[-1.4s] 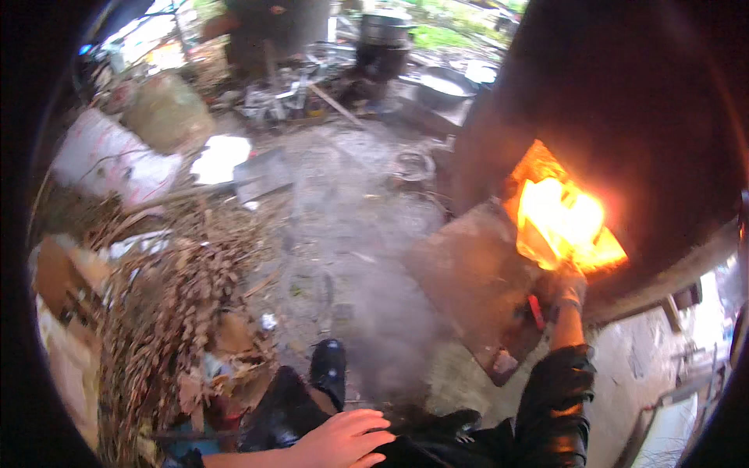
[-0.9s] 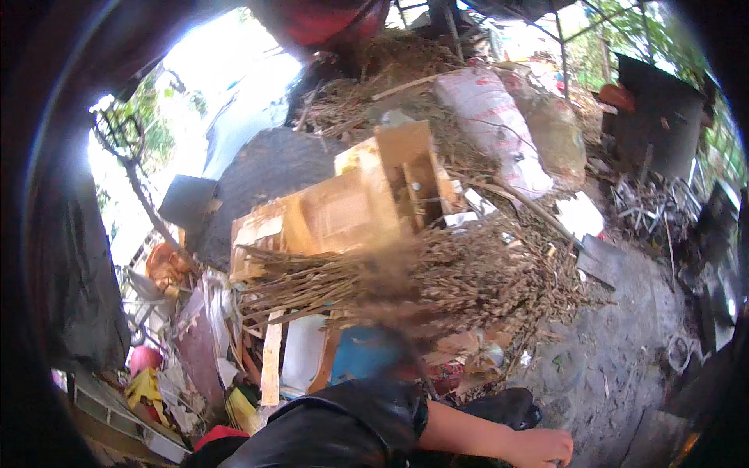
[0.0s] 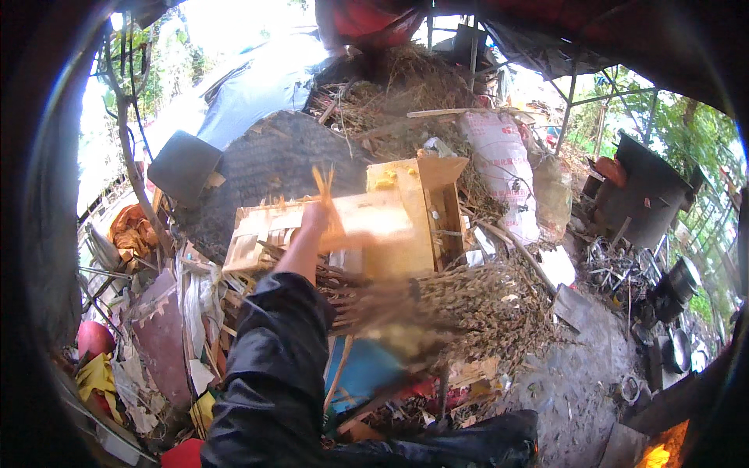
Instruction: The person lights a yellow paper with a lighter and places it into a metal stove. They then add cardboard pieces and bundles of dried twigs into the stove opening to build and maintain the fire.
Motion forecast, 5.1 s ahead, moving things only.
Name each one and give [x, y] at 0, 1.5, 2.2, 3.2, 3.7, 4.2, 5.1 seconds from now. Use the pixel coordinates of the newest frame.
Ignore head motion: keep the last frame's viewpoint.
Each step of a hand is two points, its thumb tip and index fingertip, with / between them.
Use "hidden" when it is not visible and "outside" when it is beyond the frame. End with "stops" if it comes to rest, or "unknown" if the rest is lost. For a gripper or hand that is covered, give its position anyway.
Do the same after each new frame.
large thin wood veneer sheet: [345, 225] [587, 425] [630, 369] [555, 415] [579, 371] [566, 317] [583, 344]
left hand: [329, 210]/[326, 208] [585, 424]/[597, 407] [590, 401]/[598, 391] [598, 357]/[583, 331] [549, 303]/[551, 305] [539, 300]/[537, 292] [572, 322]/[564, 315]
right hand: [577, 443]/[587, 431] [568, 467]/[577, 456] [653, 394]/[665, 392] [564, 448]/[570, 438] outside unknown

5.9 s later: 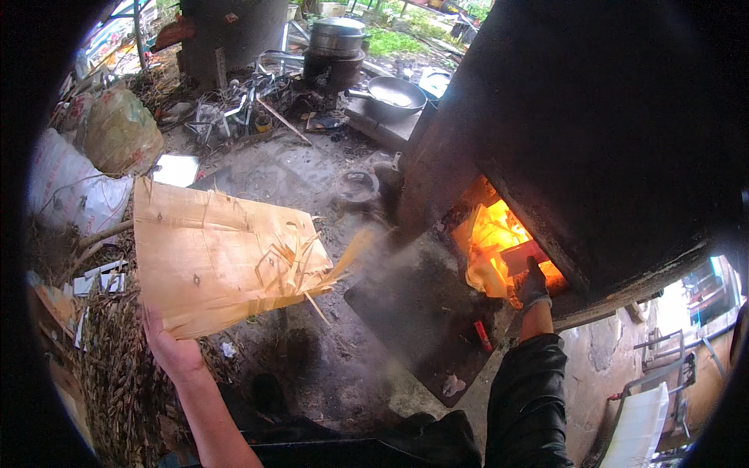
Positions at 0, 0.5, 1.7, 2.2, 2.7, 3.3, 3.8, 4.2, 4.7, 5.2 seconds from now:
large thin wood veneer sheet: [222, 255] [234, 254] [233, 257] [203, 259] [195, 300] [273, 299] [282, 258] [300, 321] [280, 353] [259, 325]
left hand: [146, 304]/[148, 290] [155, 297]/[158, 282] [162, 294]/[164, 284] [154, 304]/[154, 291] [149, 329]/[155, 311] [254, 361]/[220, 298] [257, 344]/[249, 323] [303, 374]/[296, 351] [281, 357]/[282, 350] [285, 363]/[274, 361]
right hand: [531, 255]/[522, 259] [529, 260]/[530, 272] [525, 270]/[531, 269] [502, 277]/[511, 264] [243, 356]/[234, 326] [313, 336]/[312, 333] [374, 303]/[402, 277] [369, 346]/[358, 316] [379, 401]/[417, 361] [319, 370]/[336, 361]

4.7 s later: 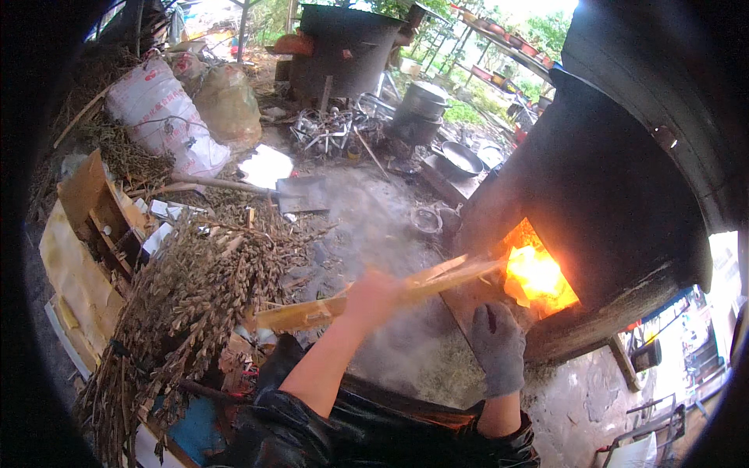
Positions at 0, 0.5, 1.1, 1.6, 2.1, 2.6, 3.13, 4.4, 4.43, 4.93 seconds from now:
large thin wood veneer sheet: [392, 292] [398, 262] [390, 253] [378, 340] [376, 346] [345, 333] [318, 285] [391, 273] [391, 273] [385, 277]
folded wood veneer strip: hidden hidden hidden hidden hidden hidden [571, 366] [533, 274] [531, 275] [539, 278]
left hand: [392, 296]/[395, 291] [402, 294]/[395, 291] [392, 294]/[390, 284] [411, 316]/[409, 306] [408, 304]/[407, 295] [337, 240]/[336, 238] [307, 238]/[302, 232] [395, 256]/[390, 253] stops
right hand: [470, 312]/[492, 293] [432, 295]/[442, 292] [423, 299]/[433, 301] [437, 335]/[435, 326] [423, 315]/[413, 302] [476, 330]/[491, 324] [605, 363]/[604, 351] [555, 288]/[550, 289] [555, 288]/[550, 289] [553, 292]/[548, 300]

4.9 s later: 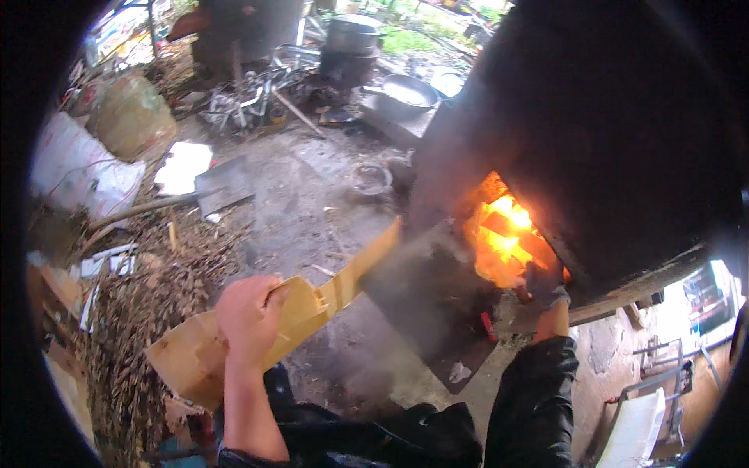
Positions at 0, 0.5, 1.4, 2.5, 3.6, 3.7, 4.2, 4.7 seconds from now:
large thin wood veneer sheet: [275, 322] [242, 354] [304, 403] [243, 249] [180, 232] [186, 228] [227, 208] [240, 205]
narrow wood veneer strip: hidden hidden hidden hidden [541, 294] [543, 292] [537, 266] [533, 265]
left hand: [283, 291]/[276, 286] [238, 326]/[226, 318] [84, 367]/[89, 364] [226, 290]/[236, 285] [177, 294]/[187, 283] [184, 295]/[194, 284] [214, 284]/[226, 279] [225, 272]/[238, 269]
right hand: [545, 259]/[538, 266] [336, 340]/[334, 299] [462, 363]/[481, 345] [328, 282]/[357, 255] [543, 339]/[544, 344] [542, 323]/[541, 327] [532, 271]/[530, 270] [528, 276]/[524, 269]

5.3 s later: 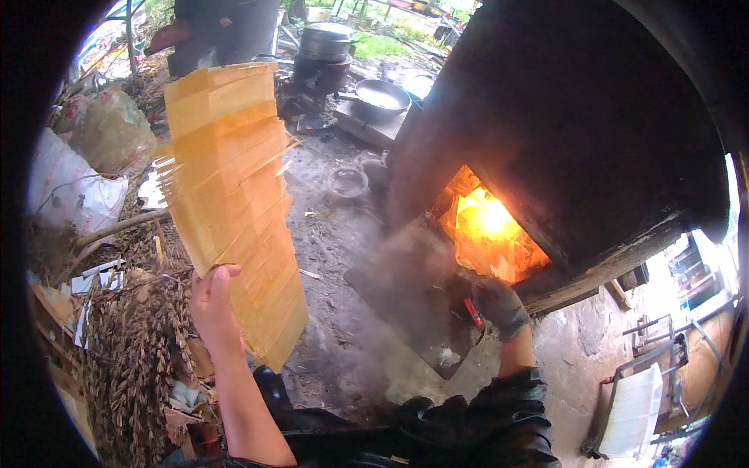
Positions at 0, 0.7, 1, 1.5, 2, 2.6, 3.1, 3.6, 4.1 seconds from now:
large thin wood veneer sheet: [234, 211] [244, 207] [254, 202] [264, 201] [257, 230] [275, 248] [286, 239] [281, 246] [264, 268]
left hand: [220, 270]/[234, 271] [227, 265]/[241, 268] [236, 261]/[248, 266] [251, 256]/[261, 262] [211, 288]/[226, 303] [323, 336]/[302, 285] [314, 323]/[295, 290] [304, 319]/[311, 306] [272, 310]/[283, 289]
right hand: [478, 294]/[476, 285] [467, 271]/[469, 266] [467, 265]/[473, 258] [476, 269]/[486, 260] [384, 331]/[389, 296] [343, 365]/[337, 347] [346, 358]/[338, 337] [332, 371]/[331, 334] [332, 381]/[330, 354]

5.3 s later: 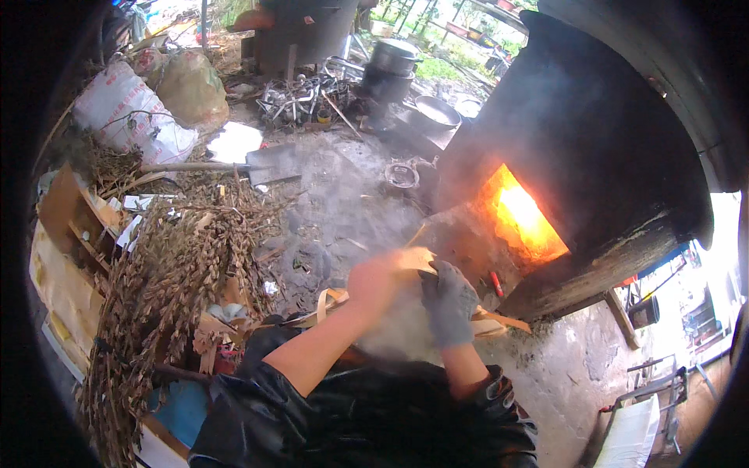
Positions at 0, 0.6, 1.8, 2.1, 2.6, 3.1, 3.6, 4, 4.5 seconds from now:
large thin wood veneer sheet: [410, 263] [419, 240] [442, 249] [407, 263] [374, 246] [389, 229] [383, 259] [388, 235] [383, 222]
short wood veneer piece: hidden hidden hidden hidden hidden hidden [537, 258] [541, 231] [542, 238]
left hand: [403, 272]/[402, 255] [400, 251]/[396, 238] [376, 241]/[369, 233] [409, 270]/[403, 256] [363, 233]/[357, 224] [352, 217]/[348, 214] [359, 213]/[356, 210] [376, 200]/[374, 200] [371, 190]/[371, 192]
right hand: [429, 275]/[434, 265] [423, 263]/[431, 253] [509, 260]/[486, 248] [456, 251]/[455, 253] [440, 289]/[435, 273] [465, 282]/[459, 278] [537, 287]/[533, 286] [540, 247]/[535, 247] [537, 252]/[538, 257]

